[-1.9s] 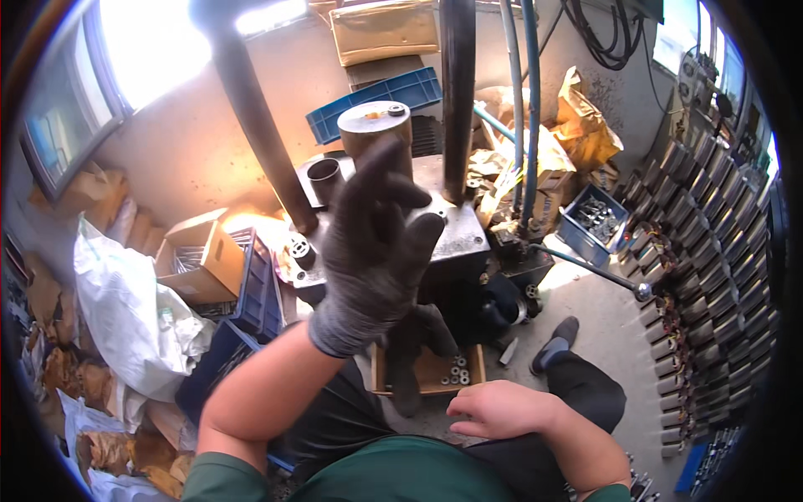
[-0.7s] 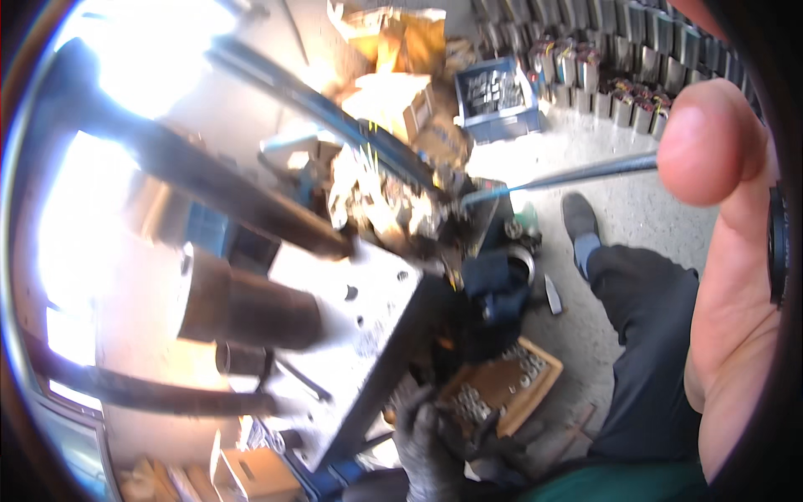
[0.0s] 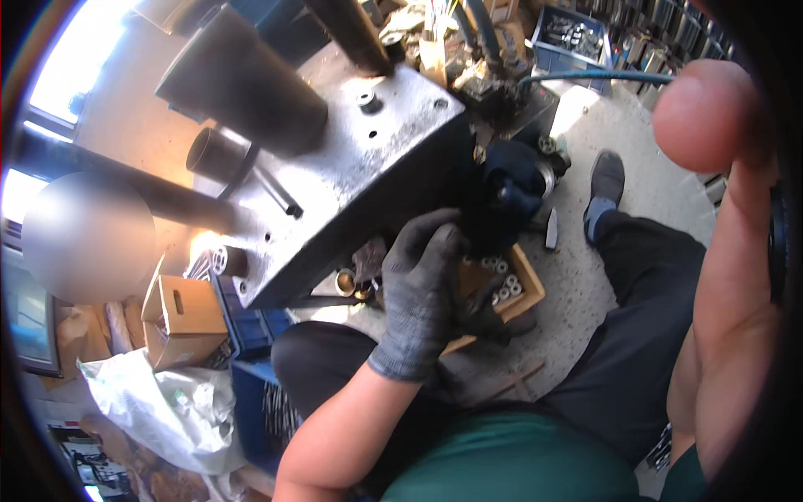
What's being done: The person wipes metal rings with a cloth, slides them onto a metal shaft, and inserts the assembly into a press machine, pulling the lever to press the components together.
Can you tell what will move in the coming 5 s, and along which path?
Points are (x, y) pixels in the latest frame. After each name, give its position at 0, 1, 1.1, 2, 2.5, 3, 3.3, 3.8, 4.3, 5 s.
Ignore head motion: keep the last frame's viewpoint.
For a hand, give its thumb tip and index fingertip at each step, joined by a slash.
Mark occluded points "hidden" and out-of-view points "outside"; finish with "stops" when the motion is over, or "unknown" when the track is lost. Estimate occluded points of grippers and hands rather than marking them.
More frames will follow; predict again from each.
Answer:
left hand: (463, 228)/(462, 212) (420, 211)/(427, 220) (417, 212)/(424, 222) (361, 229)/(377, 213) (364, 210)/(385, 197) (351, 217)/(365, 200) (408, 180)/(425, 177) (466, 181)/(471, 177) (489, 210)/(485, 202) (428, 218)/(433, 229)

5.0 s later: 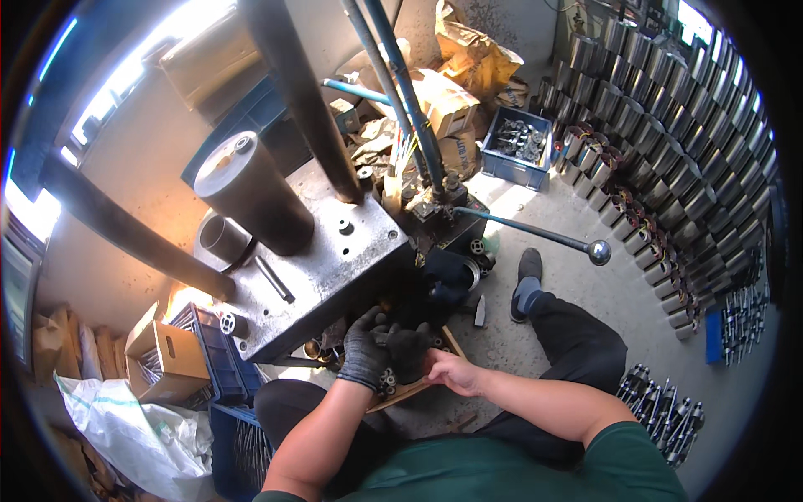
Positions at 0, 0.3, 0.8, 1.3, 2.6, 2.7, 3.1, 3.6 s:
left hand: (375, 309)/(379, 316) (369, 315)/(368, 309) (415, 349)/(415, 339) (400, 337)/(402, 332) (434, 338)/(430, 325) (435, 342)/(432, 329) (438, 343)/(431, 326) (446, 358)/(442, 344)
right hand: (429, 371)/(413, 355) (422, 346)/(417, 347) (418, 317)/(412, 333) (414, 337)/(410, 326) (429, 308)/(419, 305) (426, 312)/(420, 313) (415, 307)/(401, 313) (405, 310)/(397, 313)

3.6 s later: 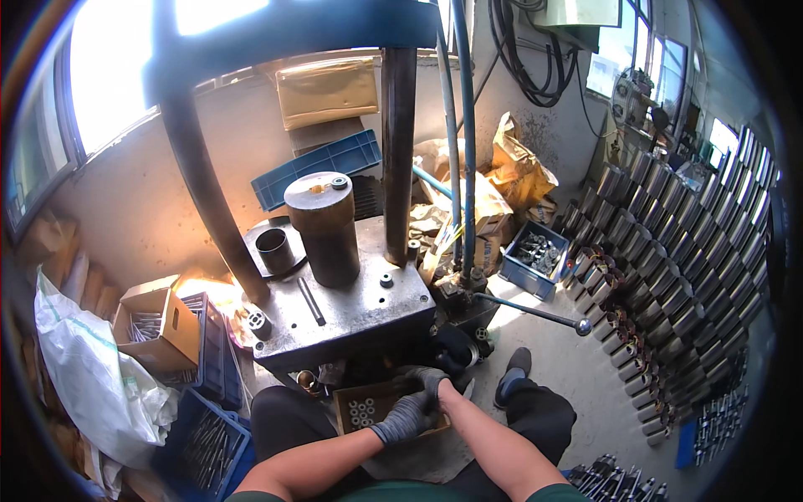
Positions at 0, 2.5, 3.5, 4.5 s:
left hand: (436, 415)/(435, 402) (407, 422)/(410, 413) (417, 402)/(414, 387) (428, 408)/(422, 395)
right hand: (409, 367)/(400, 368) (357, 413)/(350, 410) (393, 389)/(394, 391) (424, 366)/(423, 369)

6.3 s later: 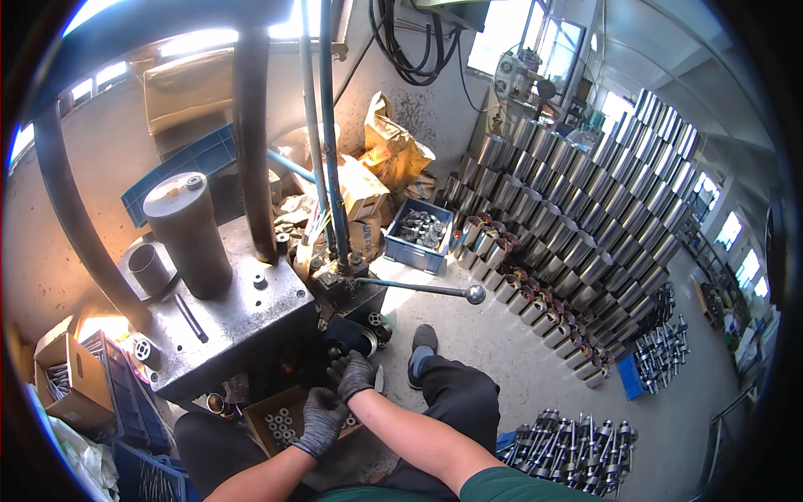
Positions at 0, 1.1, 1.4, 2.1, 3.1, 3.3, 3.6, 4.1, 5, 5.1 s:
left hand: (347, 405)/(334, 395) (322, 385)/(314, 379) (320, 385)/(314, 378) (338, 397)/(334, 384) (355, 386)/(344, 377) (365, 386)/(353, 375) (370, 366)/(355, 350) (356, 351)/(356, 341) unknown
right hand: (355, 351)/(346, 356) (325, 384)/(351, 373) (324, 384)/(323, 389) (332, 419)/(333, 411) (387, 298)/(356, 307) (390, 295)/(361, 298) (395, 280)/(390, 262) (358, 272)/(346, 277) (362, 336)/(347, 303) (347, 339)/(331, 307)

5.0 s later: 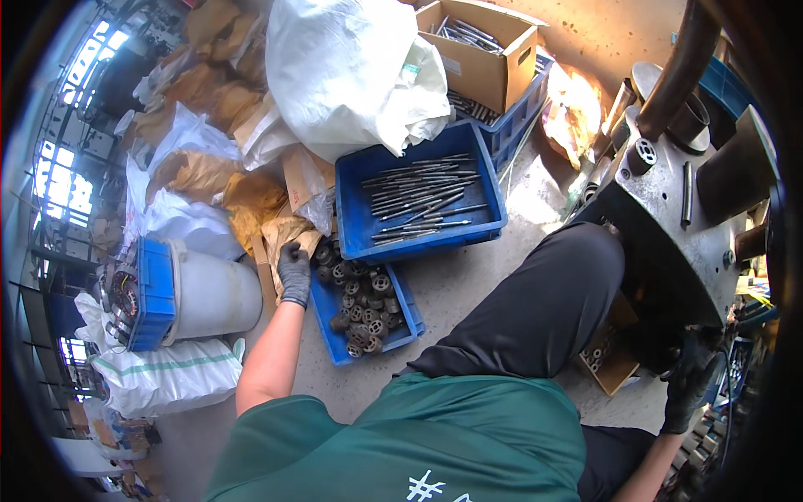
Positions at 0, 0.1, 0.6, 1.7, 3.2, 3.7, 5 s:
dark navy cloth: (684, 360) (684, 360) (684, 360) (684, 360) (674, 344) (688, 356) (682, 348)
left hand: (305, 252)/(300, 246) (302, 275)/(297, 269) (401, 290)/(406, 280) (447, 206)/(443, 200) (690, 203)/(693, 181) (695, 287)/(708, 273) (689, 223)/(689, 208)
right hand: (681, 369)/(711, 350) (685, 361)/(710, 336) (682, 362)/(680, 355) (640, 358)/(638, 350) (660, 348)/(670, 347) (695, 355)/(696, 351) (695, 349)/(690, 338)

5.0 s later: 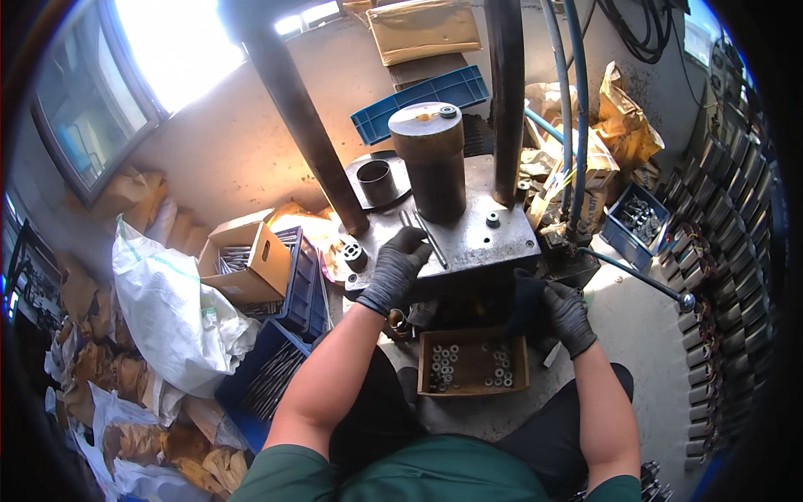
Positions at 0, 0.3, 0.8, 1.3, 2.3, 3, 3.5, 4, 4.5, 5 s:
cylindrical metal rotor core with holes: (355, 256) (355, 256) (354, 254) (359, 258) (367, 266) (365, 265) (436, 293) (447, 287) (463, 297) (469, 299)
shiny metal shaft: (432, 242) (432, 242) (432, 242) (432, 242) (426, 234) (487, 337) (464, 310) (491, 309) (483, 313) (483, 313)
dark navy cloth: (527, 304) (533, 293) (539, 287) (558, 283) hidden (548, 314) stops
left hand: (425, 246)/(421, 236) (358, 257)/(337, 242) (356, 259)/(345, 239) (367, 268)/(354, 241) (377, 274)/(369, 248) (371, 272)/(369, 248) (435, 306)/(433, 270) (444, 285)/(434, 260) (461, 307)/(451, 273) (472, 319)/(460, 277)
right hand: (541, 289)/(533, 287) (556, 274)/(549, 268) (557, 277)/(554, 263) (572, 266)/(577, 252) (446, 255)/(452, 237) (490, 306)/(488, 309) (465, 314)/(465, 305) (491, 315)/(490, 304) (484, 319)/(483, 308) (485, 322)/(485, 311)

